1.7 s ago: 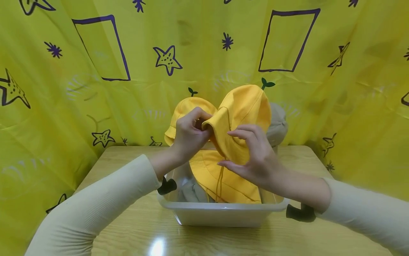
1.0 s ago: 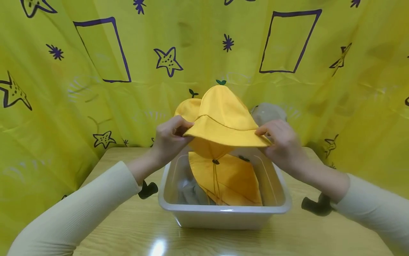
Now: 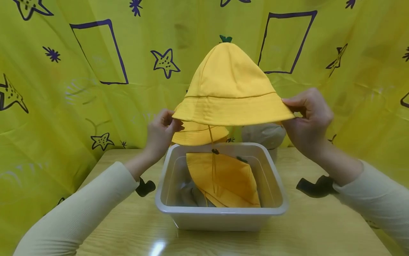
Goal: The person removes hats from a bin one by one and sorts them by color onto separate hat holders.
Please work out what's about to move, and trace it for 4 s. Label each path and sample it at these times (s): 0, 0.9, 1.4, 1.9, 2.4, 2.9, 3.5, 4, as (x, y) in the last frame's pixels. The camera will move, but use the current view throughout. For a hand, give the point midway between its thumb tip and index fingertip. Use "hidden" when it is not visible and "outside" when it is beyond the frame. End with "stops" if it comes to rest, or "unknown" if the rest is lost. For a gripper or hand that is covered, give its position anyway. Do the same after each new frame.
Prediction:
yellow bucket hat with green sprout: (230, 87) (196, 47) (189, 50) (191, 68) (191, 91) (193, 113) (195, 120) (195, 119)
left hand: (183, 118) (145, 69) (147, 75) (156, 90) (161, 111) (165, 132) (166, 139) (168, 139)
right hand: (284, 102) (256, 69) (240, 67) (236, 82) (232, 103) (229, 119) (230, 129) (231, 133)

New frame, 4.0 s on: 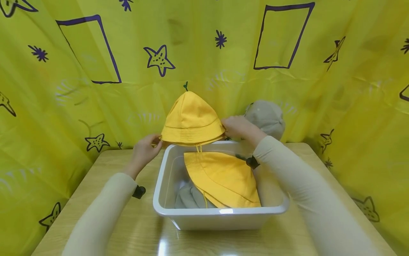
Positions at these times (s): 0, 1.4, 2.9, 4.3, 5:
yellow bucket hat with green sprout: (223, 180) (223, 180) (223, 182) (220, 165) (219, 157)
left hand: (164, 139) (181, 184) (184, 193) (183, 191) (194, 163)
right hand: (229, 130) (221, 147) (218, 165) (234, 141) (234, 132)

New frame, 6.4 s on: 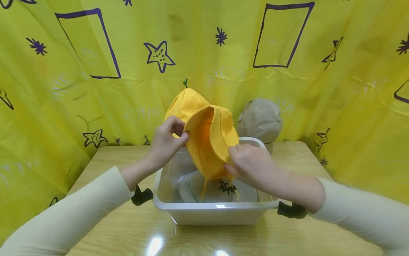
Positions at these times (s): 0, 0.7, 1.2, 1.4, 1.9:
yellow bucket hat with green sprout: (212, 142) (214, 146) (215, 132) (215, 118) (214, 82)
left hand: (189, 132) (177, 146) (176, 141) (169, 133) (152, 99)
right hand: (234, 163) (257, 141) (266, 131) (270, 121) (276, 88)

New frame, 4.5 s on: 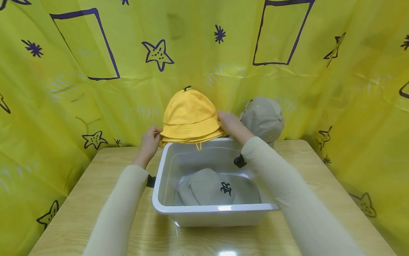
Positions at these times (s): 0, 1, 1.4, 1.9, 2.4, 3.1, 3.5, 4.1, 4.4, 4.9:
grey baseball cap with black letter R: (215, 188) (215, 188) (215, 188) (215, 188) (215, 188) (215, 188) (217, 188) (214, 178) (217, 168) (224, 155)
left hand: (164, 133) (170, 146) (184, 170) (184, 182) stops
right hand: (224, 120) (225, 123) (216, 127) (204, 144) (200, 170) (209, 178) (211, 177) (220, 161) (229, 151) (244, 138)

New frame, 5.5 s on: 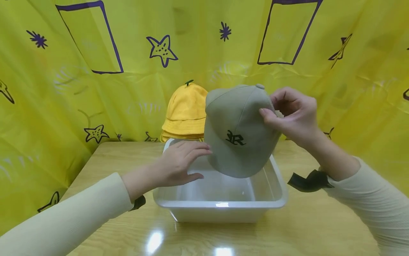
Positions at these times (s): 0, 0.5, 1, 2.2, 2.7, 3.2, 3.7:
grey baseball cap with black letter R: (241, 130) (246, 121) (244, 134) (262, 77) (274, 61) (271, 85) (267, 105)
left hand: (209, 165) (210, 148) (197, 146) (235, 102) (257, 92) (257, 110) (258, 129)
right hand: (269, 110) (281, 98) (283, 110) (287, 105) (308, 93) (300, 108) (293, 129)

